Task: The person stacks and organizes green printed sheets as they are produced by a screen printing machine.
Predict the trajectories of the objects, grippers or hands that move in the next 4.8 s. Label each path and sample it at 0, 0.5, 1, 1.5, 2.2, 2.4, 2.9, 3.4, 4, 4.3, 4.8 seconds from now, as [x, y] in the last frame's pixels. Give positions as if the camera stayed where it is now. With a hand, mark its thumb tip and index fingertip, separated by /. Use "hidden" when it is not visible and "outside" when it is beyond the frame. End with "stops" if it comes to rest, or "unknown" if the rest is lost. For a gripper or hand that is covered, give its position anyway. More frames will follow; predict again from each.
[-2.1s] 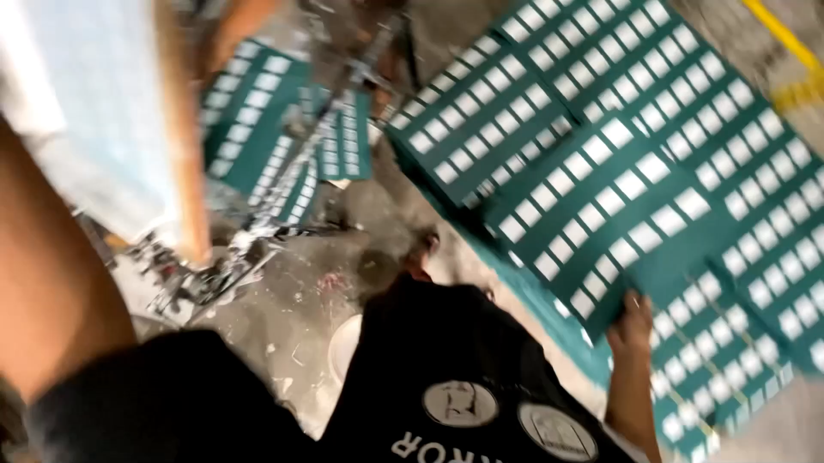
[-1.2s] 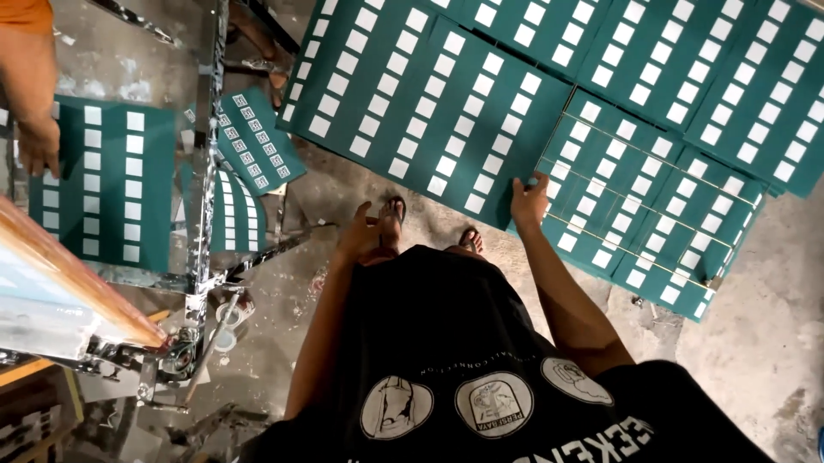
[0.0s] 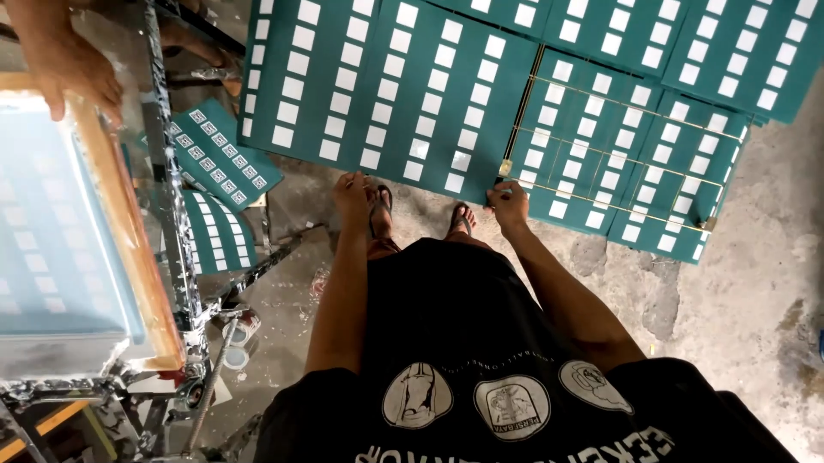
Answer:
green sheet with white squares: [444, 100] [423, 110] stops
green sheet with white squares: [32, 244] [32, 244] [32, 244] [32, 244] [32, 244] [32, 244] [32, 244] [46, 242] [295, 247] [556, 229] [621, 165]
left hand: [358, 170]/[363, 174] [361, 186]/[332, 173] [226, 219]/[159, 201] [122, 208]/[40, 208] [118, 204]/[125, 214] [170, 192]/[171, 191] [173, 141]/[173, 138] [133, 189]/[124, 176] [118, 234]/[164, 199] [600, 179]/[678, 112] [473, 208]/[467, 194]
right hand: [487, 189]/[494, 187] [438, 179]/[449, 169] [308, 215]/[306, 198] [378, 219]/[380, 200] [380, 199]/[381, 182] [380, 192]/[387, 178] [398, 210]/[402, 195] [446, 248]/[456, 236] [392, 320]/[400, 237] [538, 284]/[544, 247] [666, 219]/[665, 207]

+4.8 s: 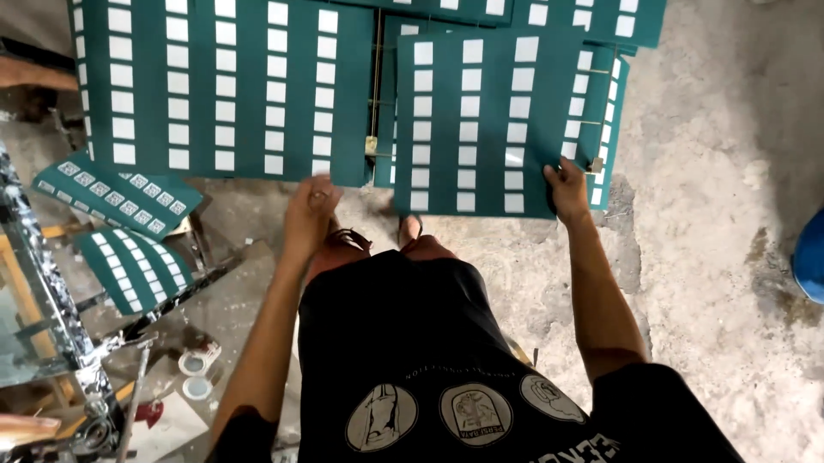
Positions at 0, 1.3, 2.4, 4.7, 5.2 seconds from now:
green sheet with white squares: [479, 125] [456, 117] [439, 169] stops
left hand: [338, 198]/[332, 186] [371, 207]/[355, 201] [377, 253]/[380, 247] unknown
right hand: [542, 168]/[541, 156] [520, 181]/[536, 163] [430, 206]/[442, 181] [265, 276]/[246, 248] [261, 276]/[242, 256]

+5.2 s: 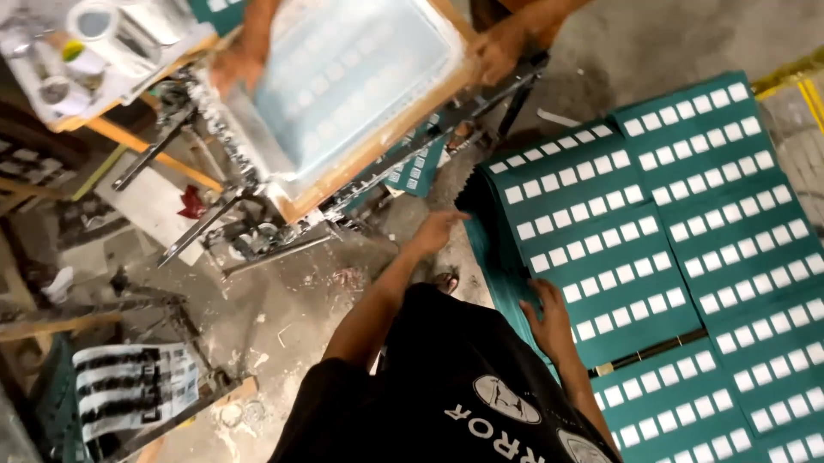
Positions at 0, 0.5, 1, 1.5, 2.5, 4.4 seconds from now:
green sheet with white squares: [345, 84] [374, 138] [345, 122] [644, 385] outside outside
left hand: [446, 228]/[466, 215] [421, 125]/[435, 111] [415, 126]/[422, 119] [768, 389]/[808, 401] outside [484, 394]/[480, 377]
right hand: [522, 301]/[531, 279] [551, 358]/[565, 342] outside outside outside outside

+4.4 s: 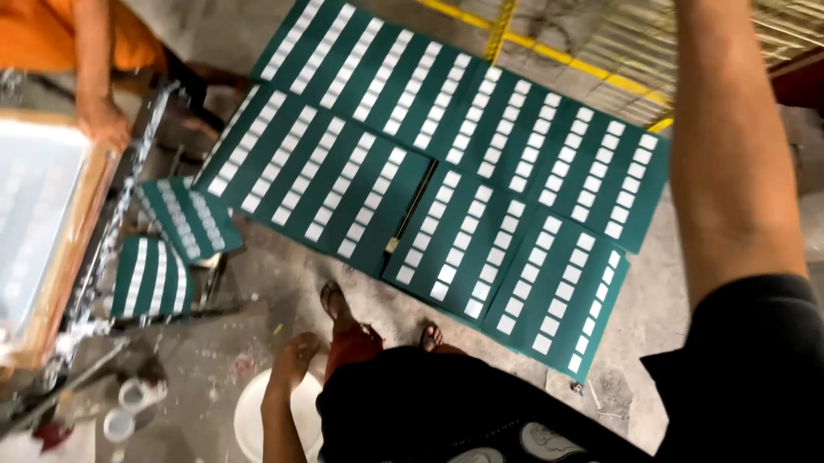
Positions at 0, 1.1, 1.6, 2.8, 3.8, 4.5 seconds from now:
yellow wire rack shelf: [624, 58] [428, 169] [413, 125] stops
green sheet with white squares: hidden outside outside [30, 155] [362, 131] [337, 120]
left hand: [318, 343]/[314, 333] [290, 282]/[291, 277] [175, 200]/[171, 213] [93, 138]/[95, 143] [248, 182]/[267, 173] [238, 168]/[241, 149]
right hand: [641, 5]/[646, 13] [455, 268]/[449, 257] [341, 255]/[348, 249] [266, 247]/[277, 220] [459, 173]/[452, 172] [409, 195]/[408, 190]

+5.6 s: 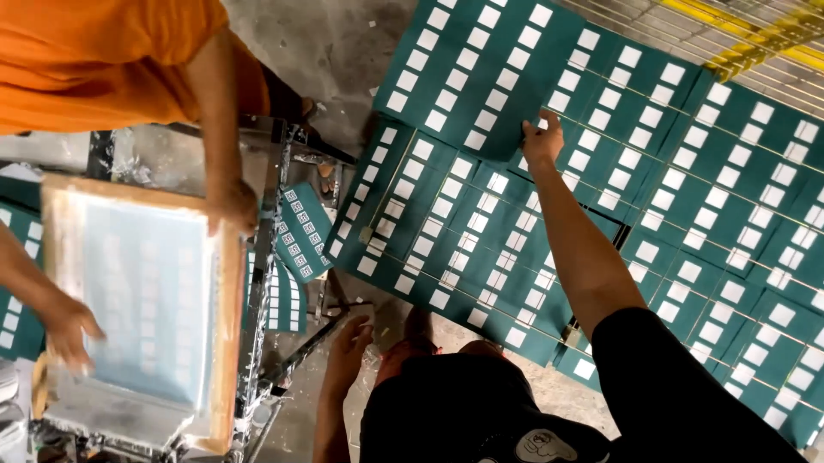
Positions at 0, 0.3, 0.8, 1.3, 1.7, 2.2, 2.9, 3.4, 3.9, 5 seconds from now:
green sheet with white squares: [474, 71] [477, 69] [449, 85] stops
green sheet with white squares: [155, 296] [155, 296] [155, 296] [155, 296] [155, 296] [155, 296] [213, 273] [135, 322] [371, 386] [665, 192]
left hand: [368, 330]/[368, 317] [361, 329]/[362, 316] [382, 289]/[358, 270] [382, 291]/[350, 272] [373, 289]/[339, 270] [358, 282]/[323, 262] [239, 242]/[238, 218] [206, 268]/[214, 267] [308, 395]/[316, 401] [491, 309]/[497, 290]
right hand: [522, 122]/[536, 112] [528, 120]/[546, 113] [510, 272]/[516, 261] [512, 304]/[512, 292] [520, 329]/[521, 320] [492, 325]/[491, 314] [527, 365]/[528, 355] [520, 374]/[521, 364] [428, 422]/[431, 366] [711, 243]/[711, 229]

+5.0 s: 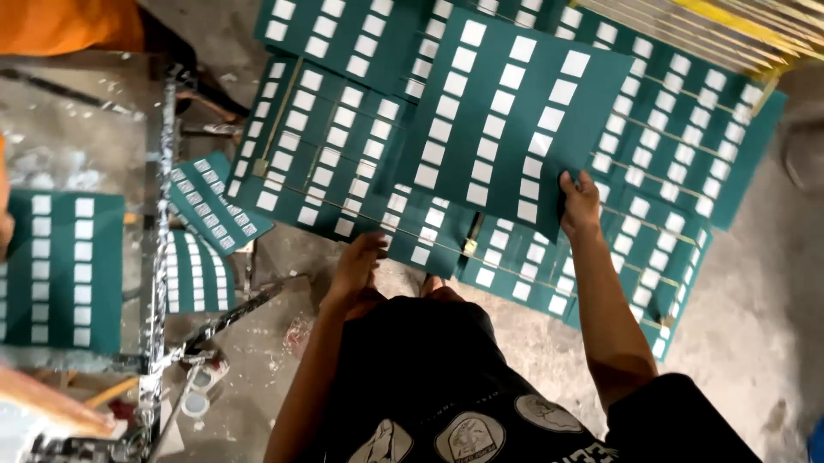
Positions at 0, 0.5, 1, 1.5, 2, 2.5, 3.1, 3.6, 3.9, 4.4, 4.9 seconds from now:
green sheet with white squares: [505, 122] [482, 45] [481, 49] [424, 98] stops
green sheet with white squares: [54, 270] [54, 270] [54, 270] [54, 270] [54, 270] [54, 270] [54, 270] [67, 283] [42, 289] [297, 270] [528, 261]
left hand: [374, 255]/[380, 238] [308, 399]/[313, 381] [320, 404]/[328, 386] [317, 408]/[325, 393] [301, 427]/[312, 410] [300, 262]/[292, 245] [347, 228]/[323, 187] [151, 237]/[141, 209] [143, 243]/[139, 224] [240, 228]/[265, 218] [544, 199]/[584, 188]
right hand: [563, 173]/[564, 161] [532, 91]/[548, 79] [534, 82]/[557, 69] [358, 105]/[369, 52] [338, 86]/[335, 26] [353, 231]/[374, 179] [357, 259]/[381, 206] [380, 288]/[395, 238] [425, 317]/[449, 279] [354, 342]/[365, 291] [563, 274]/[563, 271]

